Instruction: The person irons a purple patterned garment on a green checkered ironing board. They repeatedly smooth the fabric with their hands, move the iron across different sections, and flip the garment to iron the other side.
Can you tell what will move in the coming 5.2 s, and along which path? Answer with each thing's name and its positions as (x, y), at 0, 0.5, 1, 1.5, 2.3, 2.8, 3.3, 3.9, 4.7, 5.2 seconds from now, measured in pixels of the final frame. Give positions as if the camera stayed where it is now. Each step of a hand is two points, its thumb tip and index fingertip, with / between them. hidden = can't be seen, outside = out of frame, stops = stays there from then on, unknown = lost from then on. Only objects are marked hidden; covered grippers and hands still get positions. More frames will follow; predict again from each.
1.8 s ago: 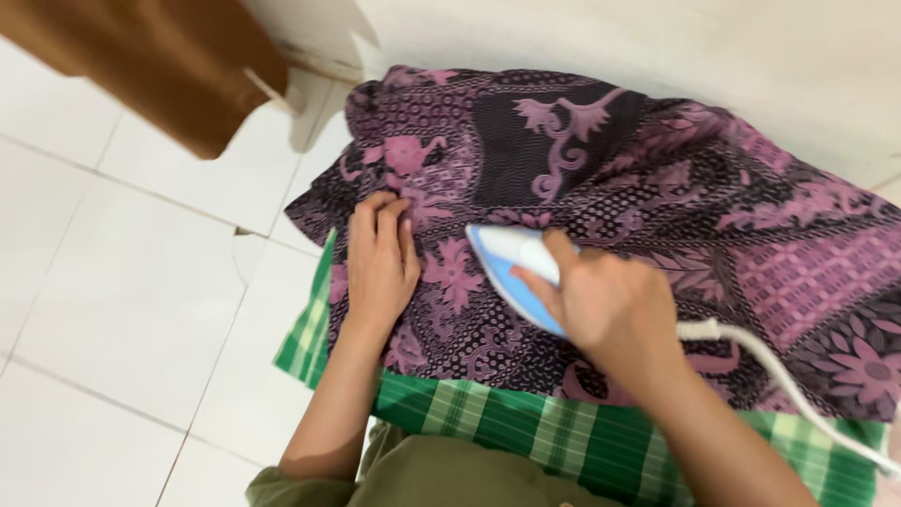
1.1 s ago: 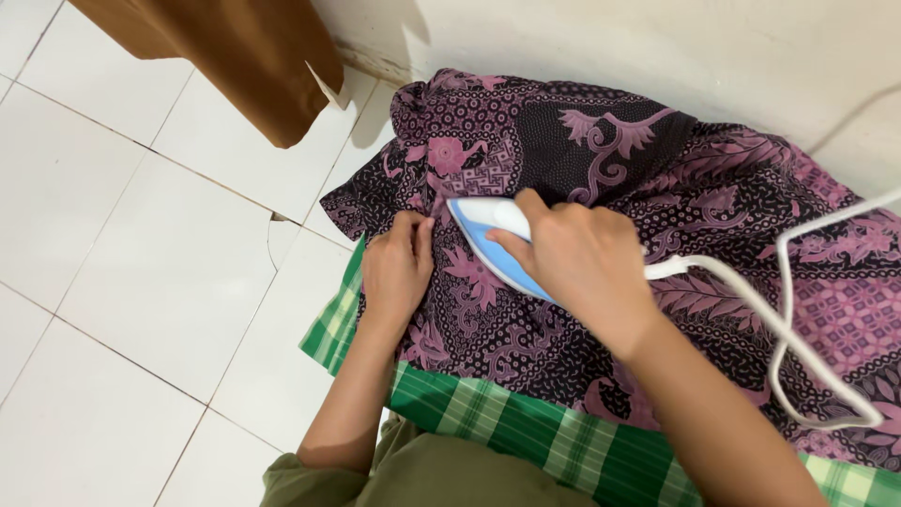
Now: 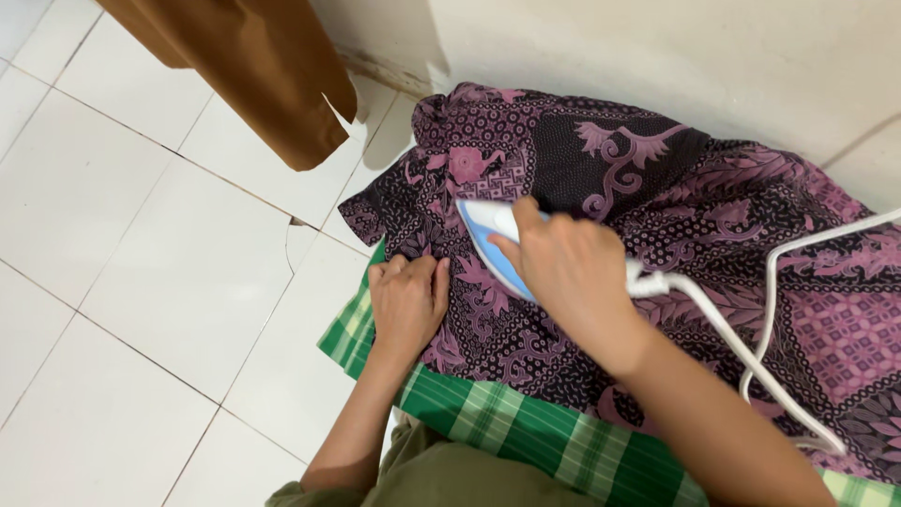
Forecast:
blue and white iron: (535, 253) (653, 365) (647, 378) (593, 388) (567, 379) (588, 396) (571, 350) (568, 348) (553, 316) (534, 283)
purple patterned garment: (641, 246) (635, 263) (622, 264) (611, 265) (614, 268) (611, 277) (622, 273) stops
left hand: (447, 262)/(434, 281) (438, 267)/(429, 272) (424, 391)/(446, 374) (414, 392)/(434, 376) (421, 375)/(429, 365) (486, 339)/(481, 301) (478, 296)/(468, 268) (450, 265)/(432, 250) (460, 262)/(445, 253) (445, 254)/(430, 268)
right hand: (488, 241)/(533, 231) (626, 359)/(652, 335) (631, 408)/(644, 362) (561, 422)/(580, 375) (520, 383)/(553, 355) (573, 411)/(572, 353) (568, 348)/(546, 295) (563, 355)/(548, 301) (557, 322)/(536, 257) (530, 280)/(514, 220)

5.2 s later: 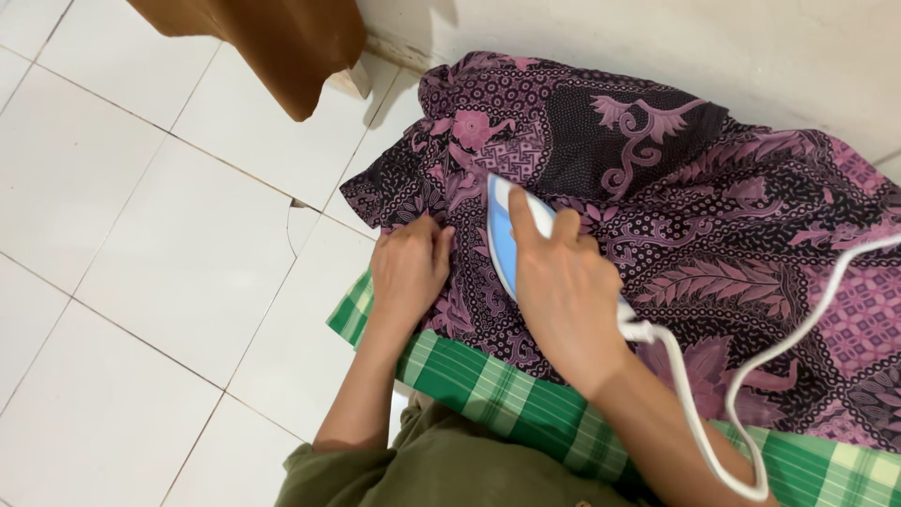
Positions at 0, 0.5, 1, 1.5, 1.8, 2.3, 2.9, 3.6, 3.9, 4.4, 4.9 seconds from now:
blue and white iron: (542, 253) (537, 265) (573, 348) (568, 346) (556, 337) (554, 341) (543, 310) (522, 290) (553, 332) (621, 383) (722, 397)
purple patterned garment: (633, 246) (639, 237) (624, 232) (631, 240) (626, 235) (634, 232) (628, 228) (625, 231) (629, 236) (634, 238) (651, 249)
left hand: (451, 227)/(435, 241) (459, 307)/(451, 297) (432, 331)/(447, 323) (399, 317)/(404, 313) (397, 321)/(400, 322) (397, 272)/(385, 248) (389, 246)/(392, 256) (388, 250)/(392, 257) (383, 248)/(390, 254) (383, 247)/(389, 251) (392, 255)/(383, 252)
right hand: (538, 250)/(522, 188) (525, 253)/(521, 200) (558, 364)/(531, 307) (545, 365)/(509, 323) (542, 365)/(498, 321) (522, 376)/(488, 331) (517, 311)/(500, 259) (489, 295)/(485, 245) (512, 351)/(478, 302) (599, 413)/(561, 352) (699, 442)/(669, 378)

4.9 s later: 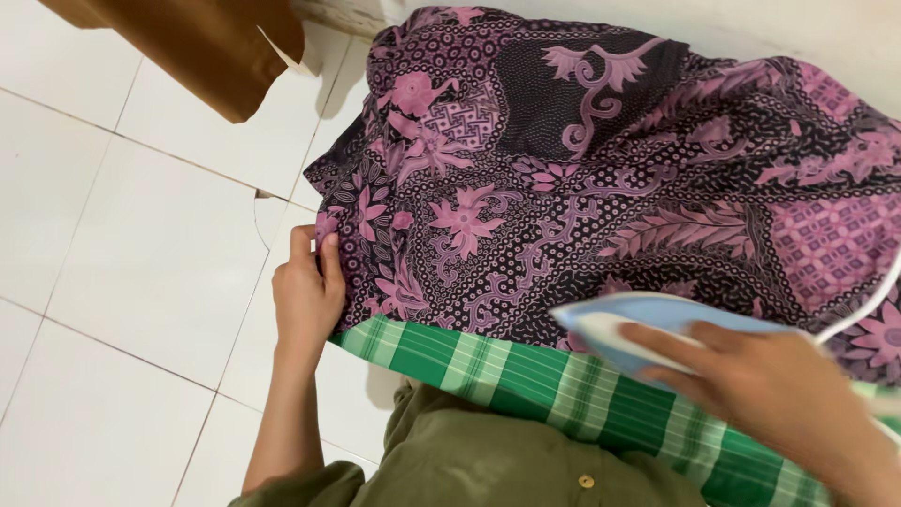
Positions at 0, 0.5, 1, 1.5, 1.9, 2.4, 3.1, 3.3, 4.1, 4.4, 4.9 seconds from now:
blue and white iron: (676, 338) (785, 335) (633, 329) (663, 211) (553, 197) (501, 176) (483, 193) (472, 191) (464, 290) (548, 339) (835, 263)
purple patterned garment: (598, 197) (617, 205) (620, 208) (605, 183) (612, 212) (619, 198) (609, 198) (605, 187) (612, 207) (622, 206) (595, 219)
left hand: (332, 237)/(323, 235) (331, 237)/(321, 239) (330, 240)/(320, 240) (326, 242)/(316, 241) (327, 239)/(315, 240) (327, 240)/(318, 241) (327, 238)/(317, 239) (326, 237)/(318, 238) (321, 242)/(319, 245) (319, 246)/(316, 250) (323, 256)/(316, 259)
right hand: (656, 385)/(625, 326) (739, 351)/(783, 328) (574, 374)/(635, 349) (618, 202)/(693, 191) (496, 198)/(562, 175) (437, 162)/(503, 146) (406, 173)/(467, 167) (400, 180)/(456, 172) (387, 318)/(432, 286) (483, 368)/(530, 356) (850, 205)/outside

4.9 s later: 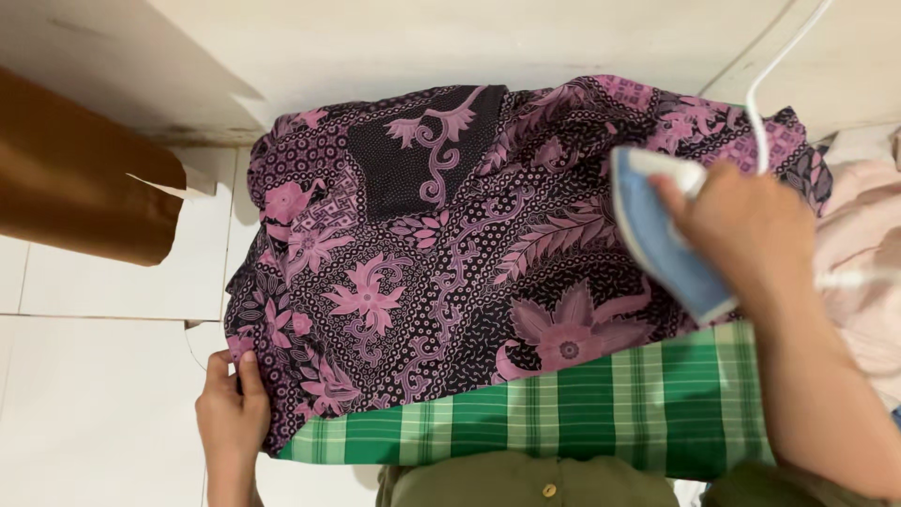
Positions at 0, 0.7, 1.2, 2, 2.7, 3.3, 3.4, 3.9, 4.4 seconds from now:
blue and white iron: (676, 232) (638, 258) (719, 273) outside (845, 219) (859, 206) stops
purple patterned garment: (500, 246) (511, 250) (506, 251) (566, 238) (557, 238) (543, 245) (529, 245) (517, 235) (462, 246)
left hand: (251, 355)/(246, 359) (414, 267)/(401, 218) (417, 262)/(401, 215) (691, 349)/(694, 279) (724, 359)/(725, 300) (439, 194)/(402, 162) (394, 130)/(356, 119) (384, 77)/(373, 83) outside
right hand: (657, 188)/(715, 206) (607, 221)/(662, 218) (707, 222)/(759, 238) outside (802, 238)/(828, 211) outside (800, 190)/(840, 163) (740, 123)/(761, 111) (620, 312)/(644, 281)

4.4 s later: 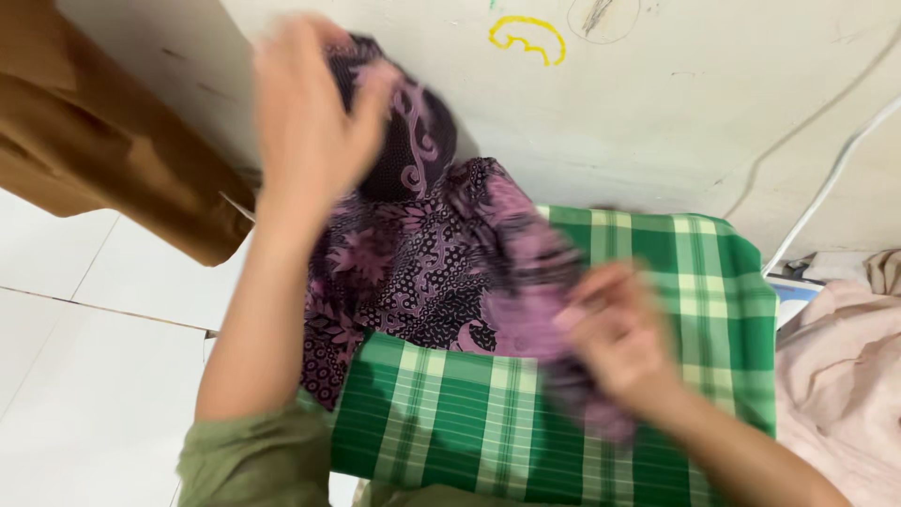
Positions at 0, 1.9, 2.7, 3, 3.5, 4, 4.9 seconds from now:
purple patterned garment: (443, 253) (550, 217) (552, 369) (541, 364) (524, 343) (518, 356) (510, 339)
left hand: (388, 68)/(336, 41) (243, 191)/(250, 155) (399, 299)/(384, 271) (539, 256)/(570, 219) (295, 224)/(292, 191) (391, 202)/(388, 163) (369, 241)/(380, 210)
right hand: (567, 326)/(584, 298) (799, 157)/(812, 102) (787, 325)/(777, 307) (728, 271)/(709, 242) (774, 295)/(736, 263) (446, 298)/(447, 254) (666, 232)/(642, 167)

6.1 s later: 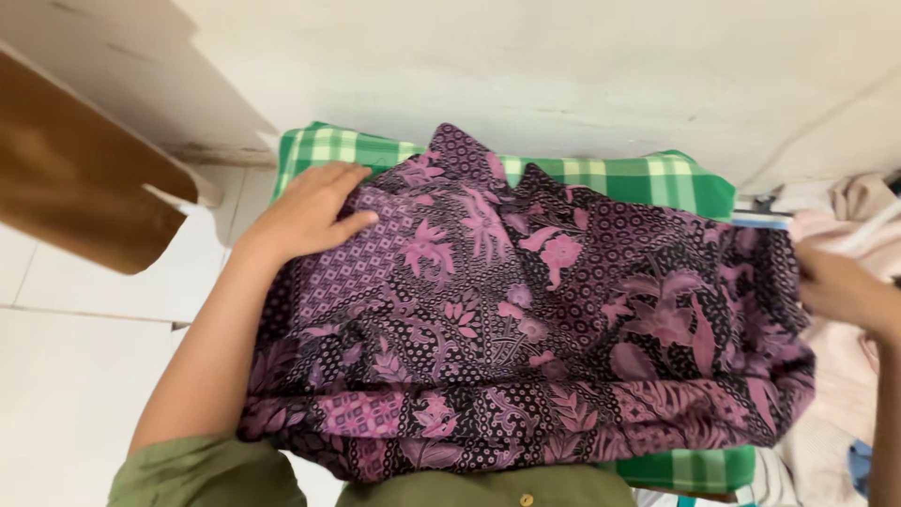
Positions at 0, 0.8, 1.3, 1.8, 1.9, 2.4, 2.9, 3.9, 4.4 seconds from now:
purple patterned garment: (521, 317) (535, 340) (529, 338) (517, 314) (523, 300) (518, 296) (513, 235) (509, 192) (543, 135)
left hand: (371, 215)/(365, 169) (391, 152)/(385, 197) (385, 192)/(377, 176) (317, 142)/(312, 122) (329, 142)/(333, 123) (386, 169)/(381, 161) (318, 49)/(299, 57) (333, 244)/(335, 215) (290, 117)/(294, 73)
right hand: (785, 276)/(781, 263) (776, 200)/(798, 213) (628, 245)/(624, 220) (651, 231)/(646, 203) (666, 179)/(680, 172) (654, 188)/(673, 156) (691, 120)/(705, 110) (667, 239)/(679, 210) (767, 150)/(767, 116)

